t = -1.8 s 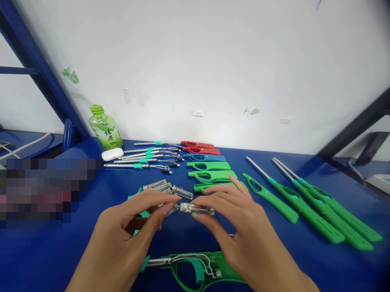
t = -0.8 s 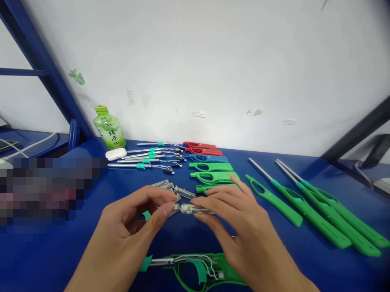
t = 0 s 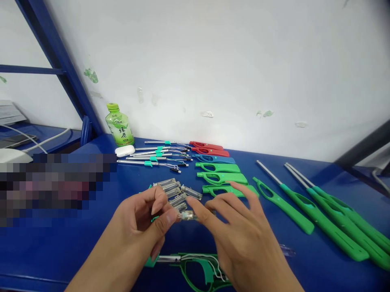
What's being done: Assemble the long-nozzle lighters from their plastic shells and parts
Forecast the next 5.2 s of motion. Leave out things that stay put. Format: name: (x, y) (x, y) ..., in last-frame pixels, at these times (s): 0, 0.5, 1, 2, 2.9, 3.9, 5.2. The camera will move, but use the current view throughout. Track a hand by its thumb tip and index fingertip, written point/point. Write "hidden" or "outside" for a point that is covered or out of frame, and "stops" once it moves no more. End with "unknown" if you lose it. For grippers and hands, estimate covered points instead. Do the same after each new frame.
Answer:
clear lighter gas cartridge: (190, 215) (193, 212) (254, 231) (242, 275) (239, 275) (235, 246) (236, 247)
green lighter body with long metal nozzle: (199, 268) (199, 268) (199, 268) (204, 271) (205, 268) (213, 266) (216, 265)
left hand: (187, 208)/(155, 219) (190, 203)/(169, 219) (192, 250)/(196, 237) (183, 252)/(187, 266) (185, 246)/(192, 249) (205, 241)/(214, 252) (208, 241)/(217, 252)
right hand: (221, 215)/(187, 200) (221, 215)/(193, 203) (242, 239)/(246, 242) (238, 254)/(237, 275) (233, 249)/(237, 268) (242, 241)/(236, 252) (242, 242)/(231, 246)

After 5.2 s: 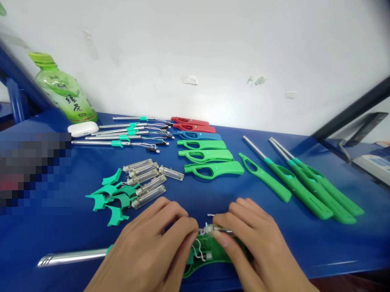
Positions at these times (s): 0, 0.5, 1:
left hand: (185, 227)/(195, 237) (198, 234)/(202, 231) (188, 225)/(199, 235)
right hand: (223, 225)/(212, 228) (219, 231)/(208, 227) (218, 233)/(210, 235)

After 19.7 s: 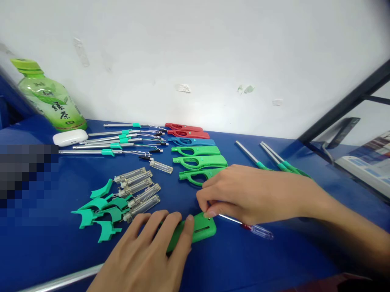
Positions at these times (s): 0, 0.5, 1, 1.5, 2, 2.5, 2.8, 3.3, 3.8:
green lighter body with long metal nozzle: hidden hidden (170, 235) (172, 238) (180, 233) (188, 228) (189, 231) (180, 232) (170, 233)
tiny silver screw: (210, 217) (213, 226) (210, 241) (206, 240) (213, 240) (220, 249) (219, 223) (209, 221) hidden
right hand: (209, 212)/(216, 219) (212, 221)/(214, 228) (208, 234)/(214, 243) (207, 234)/(213, 245) (215, 234)/(221, 242) (220, 246)/(222, 254) (217, 221)/(223, 231) (207, 218)/(216, 223) (209, 223)/(220, 226)

